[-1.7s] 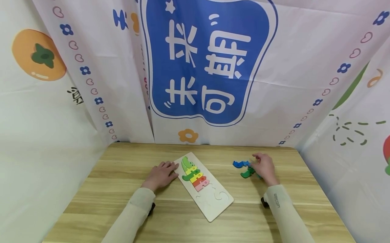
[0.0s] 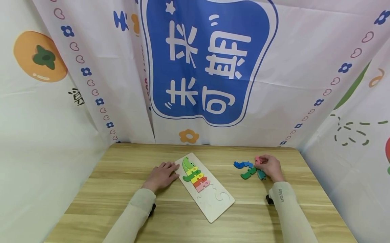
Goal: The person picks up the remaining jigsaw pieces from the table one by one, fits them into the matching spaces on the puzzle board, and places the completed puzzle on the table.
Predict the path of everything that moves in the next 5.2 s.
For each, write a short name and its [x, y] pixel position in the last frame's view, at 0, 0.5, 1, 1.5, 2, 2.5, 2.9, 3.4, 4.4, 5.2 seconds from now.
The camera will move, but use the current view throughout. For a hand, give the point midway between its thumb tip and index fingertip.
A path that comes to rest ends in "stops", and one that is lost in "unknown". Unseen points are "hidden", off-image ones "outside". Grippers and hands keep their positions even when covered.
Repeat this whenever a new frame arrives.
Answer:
pink puzzle piece: [259, 161] [262, 158] [261, 160] [262, 159] [254, 153] [239, 156] [233, 158] [228, 167] [210, 185] [205, 189]
right hand: [252, 162] [254, 159] [257, 159] [257, 157] [248, 152] [234, 153] [228, 155] [223, 162] [210, 179] [205, 184]

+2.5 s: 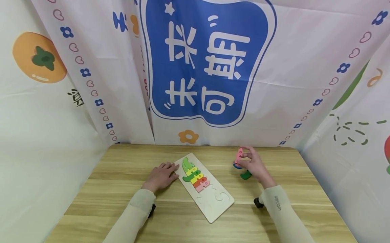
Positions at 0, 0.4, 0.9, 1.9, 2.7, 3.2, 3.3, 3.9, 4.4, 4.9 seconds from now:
pink puzzle piece: [239, 156] [233, 158] [228, 167] [210, 186] [205, 190] stops
right hand: [234, 153] [228, 156] [223, 162] [210, 179] [205, 184] [204, 185] [205, 186] [205, 187] [205, 187] [214, 176]

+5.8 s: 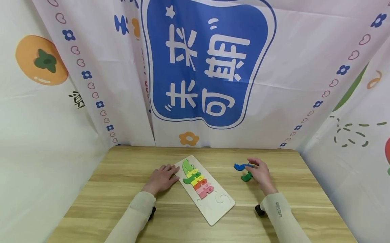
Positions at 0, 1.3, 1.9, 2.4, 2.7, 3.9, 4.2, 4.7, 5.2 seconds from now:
dark green puzzle piece: [247, 177] [247, 177] [247, 177] [247, 177] [248, 176] [247, 177] [246, 174] [246, 168] [236, 168]
right hand: [241, 163] [241, 167] [256, 168] [249, 169] [242, 171] [244, 177] [244, 174] [242, 165] [233, 160]

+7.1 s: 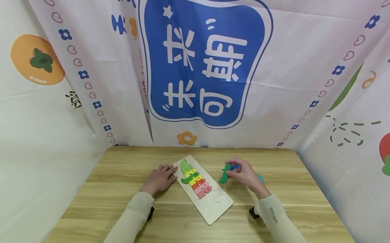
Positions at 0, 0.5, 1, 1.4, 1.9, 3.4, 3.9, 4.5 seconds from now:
dark green puzzle piece: [225, 174] [217, 185] [210, 195] [208, 196] stops
right hand: [220, 168] [213, 180] [206, 188] [205, 188] [203, 192] [203, 191] [203, 192] [213, 182]

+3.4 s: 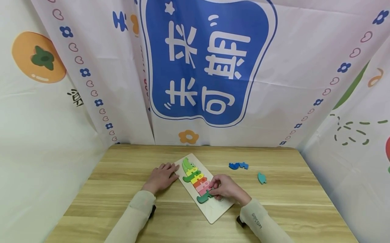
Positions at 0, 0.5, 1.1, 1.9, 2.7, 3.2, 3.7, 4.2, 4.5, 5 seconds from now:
dark blue curved puzzle piece: [234, 166] [234, 166] [234, 166] [234, 168] [227, 167] [225, 168] [227, 174] stops
right hand: [204, 190] [204, 191] [215, 181] [225, 169] [220, 168] [219, 168] [221, 174] [222, 176] [221, 176] [231, 160]

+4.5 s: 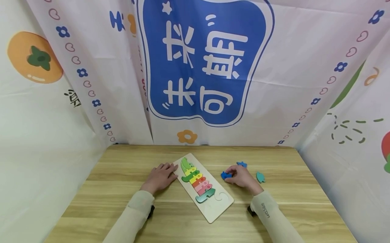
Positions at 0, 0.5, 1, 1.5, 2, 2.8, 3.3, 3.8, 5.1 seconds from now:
light blue puzzle piece: [242, 164] [242, 164] [241, 166] [233, 160] [222, 157] [227, 156] [226, 159] [223, 165] [213, 200]
right hand: [220, 176] [230, 159] [234, 167] [226, 159] [218, 157] [222, 153] [222, 157] [220, 160] [210, 197]

